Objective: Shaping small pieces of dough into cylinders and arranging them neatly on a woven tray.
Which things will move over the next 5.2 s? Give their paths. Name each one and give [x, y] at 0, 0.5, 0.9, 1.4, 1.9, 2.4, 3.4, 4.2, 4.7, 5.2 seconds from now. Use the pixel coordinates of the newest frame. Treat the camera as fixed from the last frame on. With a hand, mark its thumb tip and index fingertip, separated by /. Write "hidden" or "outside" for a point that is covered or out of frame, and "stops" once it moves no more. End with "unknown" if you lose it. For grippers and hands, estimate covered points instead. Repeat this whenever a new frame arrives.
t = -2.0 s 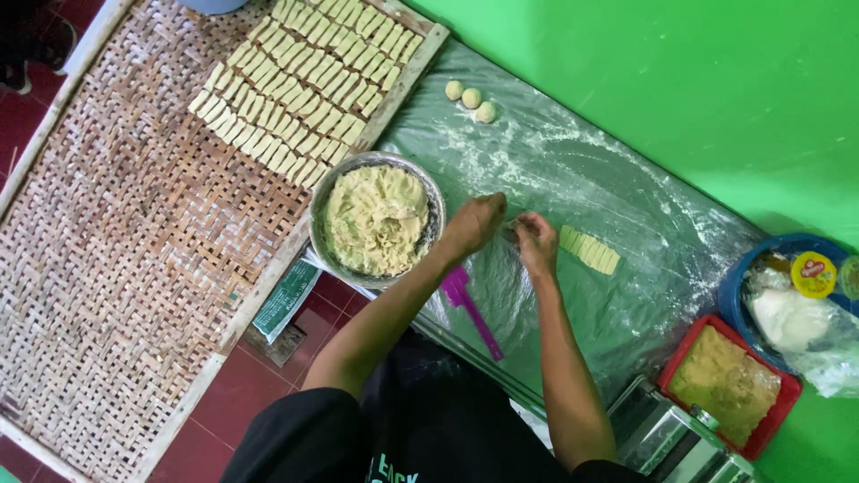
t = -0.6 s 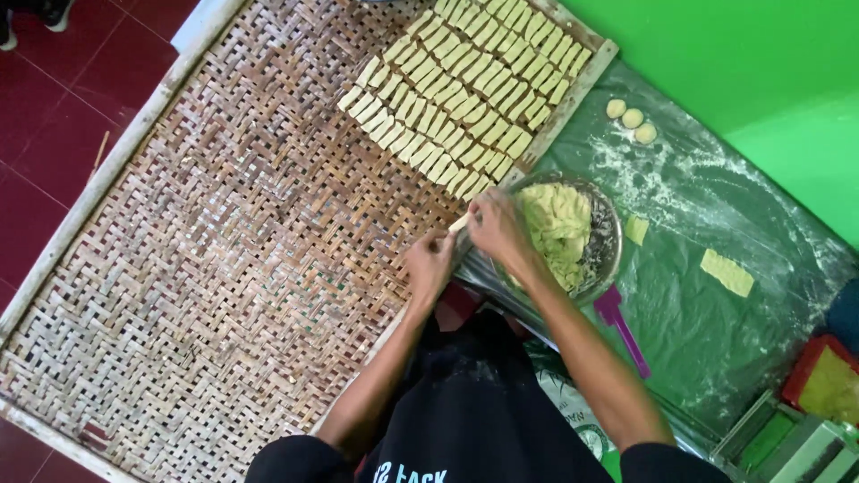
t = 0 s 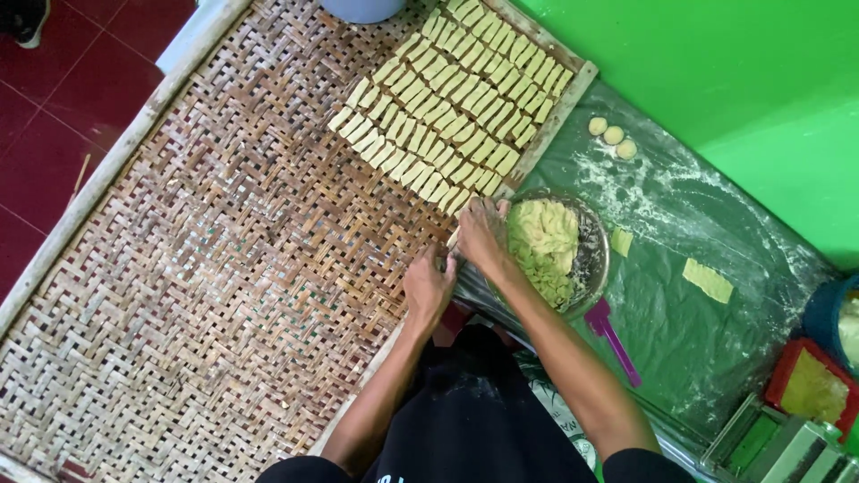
pale dough strip: [623, 243] [623, 243] [623, 243] [623, 243] [623, 243] [623, 243] [623, 243] [625, 233] [620, 227] [660, 248]
left hand: [453, 259]/[448, 260] [445, 263]/[448, 256] [453, 265]/[451, 227] [459, 245]/[447, 212] [455, 243]/[450, 232] [453, 244]/[448, 237] [453, 247]/[453, 241] [628, 248]/[616, 233] [600, 229]/[590, 228] [646, 247]/[646, 243]
right hand: [466, 229]/[467, 229] [467, 234]/[470, 233] [468, 237]/[465, 231] [464, 242]/[464, 239] [464, 229]/[464, 225] [462, 234]/[465, 233] [662, 302]/[662, 298] [626, 235]/[630, 227] [636, 234]/[640, 229] [672, 250]/[671, 248]

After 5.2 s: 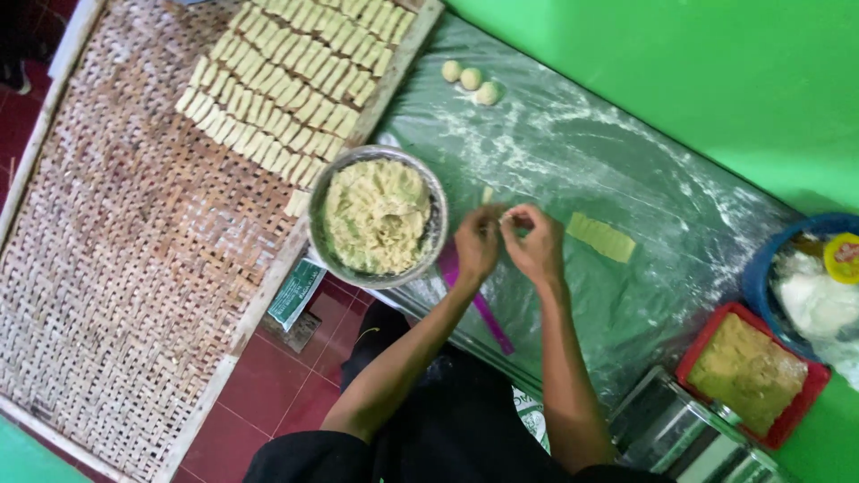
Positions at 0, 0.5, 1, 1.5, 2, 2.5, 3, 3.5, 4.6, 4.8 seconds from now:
pale dough strip: [499, 219] [349, 251] [262, 222] [255, 218] [264, 217] [278, 220] [276, 218] [222, 228] [267, 216] [267, 216]
left hand: [493, 218]/[496, 213] [347, 268]/[357, 256] [259, 234]/[261, 240] [255, 232]/[258, 234] [254, 229]/[261, 233] [265, 233]/[271, 235] [265, 234]/[269, 237] [212, 238]/[216, 219] [263, 227]/[264, 222] [262, 226]/[263, 220]
right hand: [505, 221]/[505, 218] [346, 247]/[350, 235] [266, 217]/[267, 215] [259, 216]/[253, 206] [275, 212]/[277, 208] [292, 215]/[295, 212] [287, 210]/[289, 207] [224, 210]/[234, 211] [273, 209]/[272, 207] [275, 208]/[276, 204]

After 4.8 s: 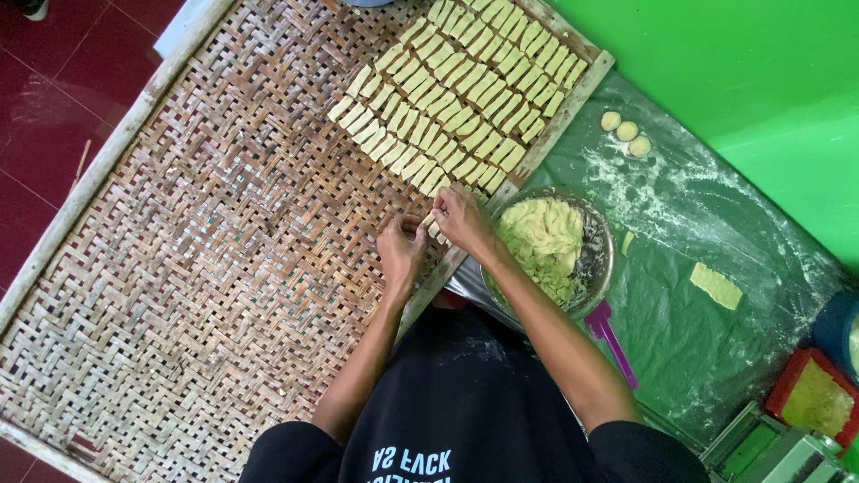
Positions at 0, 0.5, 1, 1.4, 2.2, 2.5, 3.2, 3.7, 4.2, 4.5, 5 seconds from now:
pale dough strip: [627, 243] [627, 243] [627, 243] [634, 236] [649, 223] [680, 266] [506, 250] [412, 202] [407, 194] [414, 200] [415, 194]
left hand: [424, 232]/[422, 226] [418, 229]/[416, 223] [596, 256]/[609, 245] [610, 239]/[618, 216] [639, 237]/[649, 223] [673, 265]/[675, 249] [504, 257]/[494, 252] [408, 213]/[406, 216] [402, 205]/[395, 212] stops
right hand: [436, 214]/[440, 210] [466, 222]/[468, 212] [630, 296]/[633, 285] [643, 298]/[641, 290] [664, 290]/[662, 280] [681, 277]/[671, 263] [520, 254]/[519, 247] [422, 200]/[421, 197] [418, 192]/[419, 189] [425, 196]/[424, 194] [439, 196]/[435, 195]

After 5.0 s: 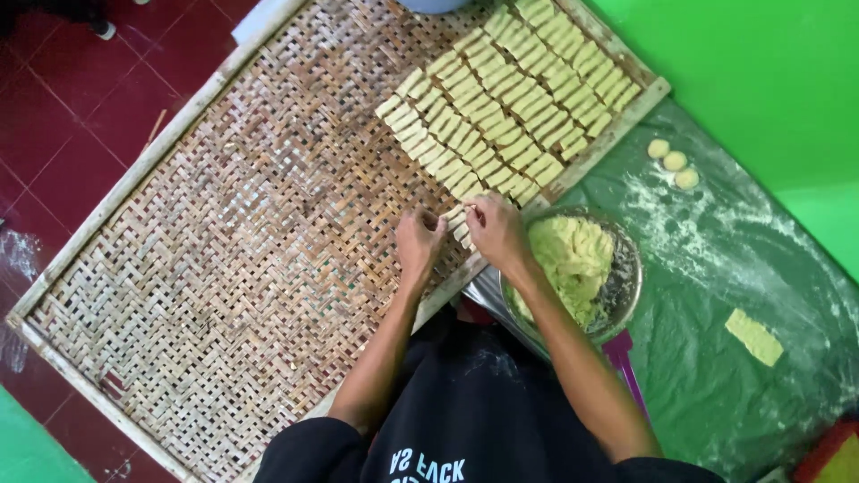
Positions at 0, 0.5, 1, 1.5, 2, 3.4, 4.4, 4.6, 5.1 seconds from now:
pale dough strip: [770, 352] [770, 352] [770, 352] [779, 356] [787, 360] [725, 364] [430, 206] [427, 209] [424, 202]
left hand: [445, 226]/[436, 229] [489, 246]/[486, 243] [723, 319]/[737, 309] [765, 314]/[769, 308] [770, 311]/[765, 310] [659, 375]/[665, 379] [427, 213]/[424, 219] [429, 219]/[426, 224] [427, 215]/[422, 218]
right hand: [471, 215]/[468, 213] [665, 315]/[664, 307] [759, 325]/[770, 317] [765, 323]/[776, 324] [781, 361]/[781, 360] [712, 360]/[710, 356] [448, 204]/[453, 202] [443, 209]/[447, 207] [443, 205]/[445, 202]

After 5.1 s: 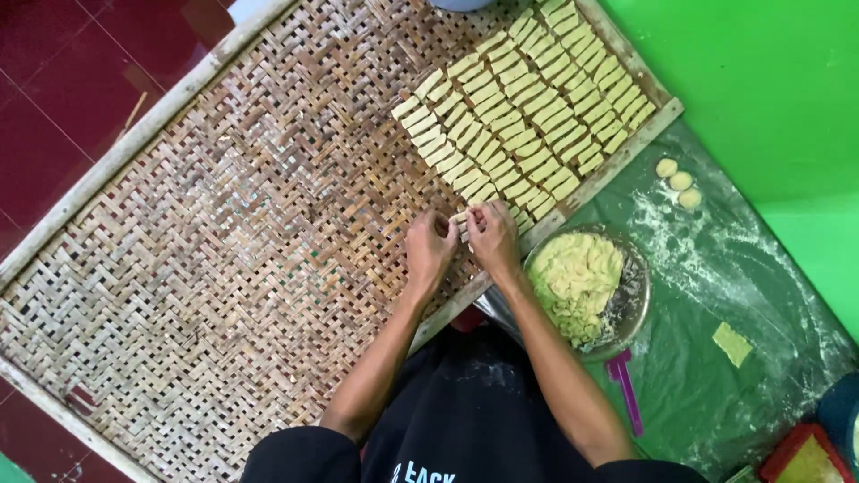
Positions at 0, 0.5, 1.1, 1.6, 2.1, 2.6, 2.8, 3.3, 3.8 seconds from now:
pale dough strip: [458, 217] [458, 216] [455, 250] [453, 215] stops
left hand: [453, 226]/[446, 229] [444, 225]/[440, 226] [448, 234]/[444, 201] [446, 225]/[442, 218] [442, 221]/[443, 216] [443, 219]/[442, 214] [442, 218]/[441, 213] [438, 214]/[438, 209] [523, 251]/[529, 240]
right hand: [468, 217]/[471, 215] [477, 214]/[475, 209] [457, 254]/[459, 247] [465, 218]/[465, 214] [461, 214]/[465, 211] [461, 210]/[465, 211] [471, 212]/[471, 209] [571, 290]/[570, 284] [671, 334]/[672, 326]

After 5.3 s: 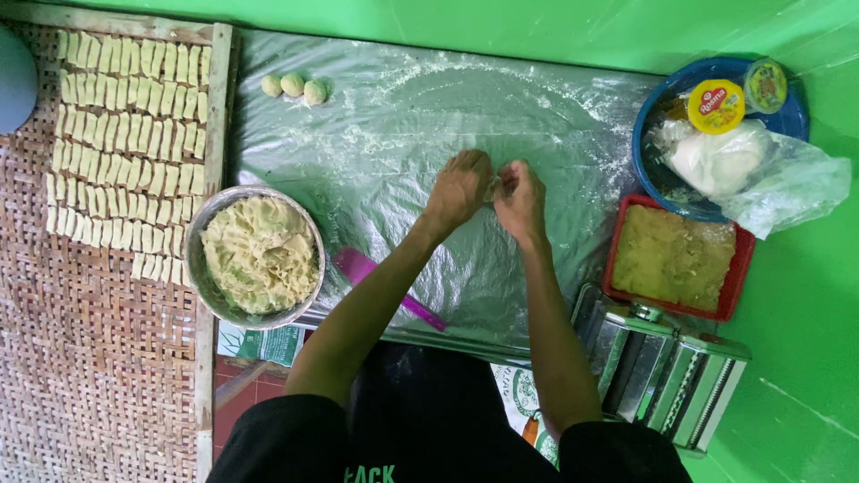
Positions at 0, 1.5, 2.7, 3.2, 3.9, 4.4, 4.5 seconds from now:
pale dough strip: [494, 185] [84, 344] [105, 297] [59, 309] [91, 298] [113, 291] [111, 295]
left hand: [491, 178]/[486, 170] [140, 335]/[152, 331] [141, 293]/[146, 298] [92, 309]/[96, 295] [129, 289]/[131, 286] [145, 294]/[149, 294] [146, 295]/[149, 294]
right hand: [495, 179]/[501, 178] [146, 313]/[147, 304] [164, 266]/[162, 264] [134, 266]/[134, 260] [147, 272]/[150, 269] [170, 262]/[177, 260] [165, 263]/[171, 261]

